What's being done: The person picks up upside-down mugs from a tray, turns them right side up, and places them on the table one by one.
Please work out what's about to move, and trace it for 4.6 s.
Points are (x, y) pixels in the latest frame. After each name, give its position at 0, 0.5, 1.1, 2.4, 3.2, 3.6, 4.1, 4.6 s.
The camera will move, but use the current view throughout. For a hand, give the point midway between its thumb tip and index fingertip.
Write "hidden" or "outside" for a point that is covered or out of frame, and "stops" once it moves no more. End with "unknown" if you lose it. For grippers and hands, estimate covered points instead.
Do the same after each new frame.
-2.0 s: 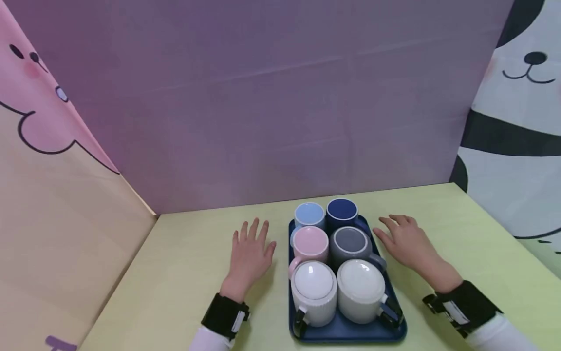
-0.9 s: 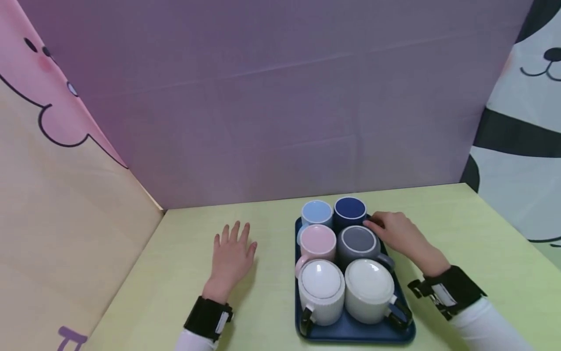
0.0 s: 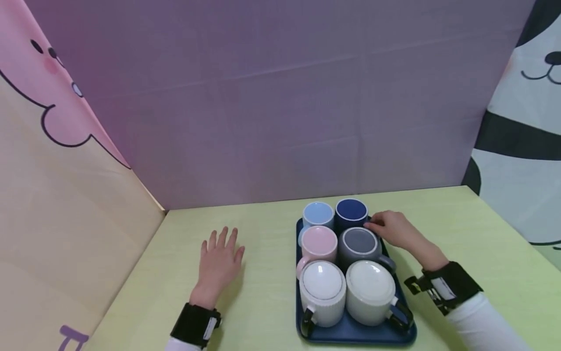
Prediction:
dark blue mug: (352, 214) (350, 213) (350, 211) (355, 192) (357, 180) (355, 174) (345, 170) (340, 170)
right hand: (369, 228) (369, 227) (369, 222) (376, 199) (377, 188) (375, 183) (366, 181) (360, 182)

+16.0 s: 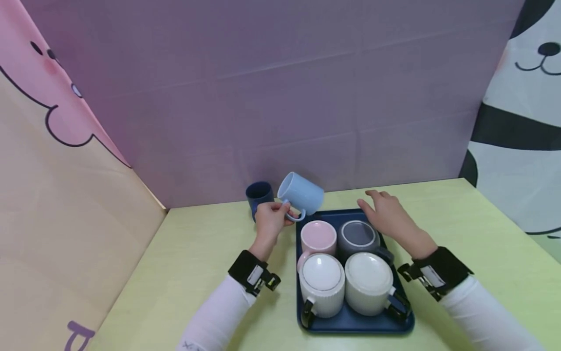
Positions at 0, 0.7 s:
light blue mug: (302, 194) (300, 180)
left hand: (292, 206) (291, 194)
right hand: (365, 197) (354, 193)

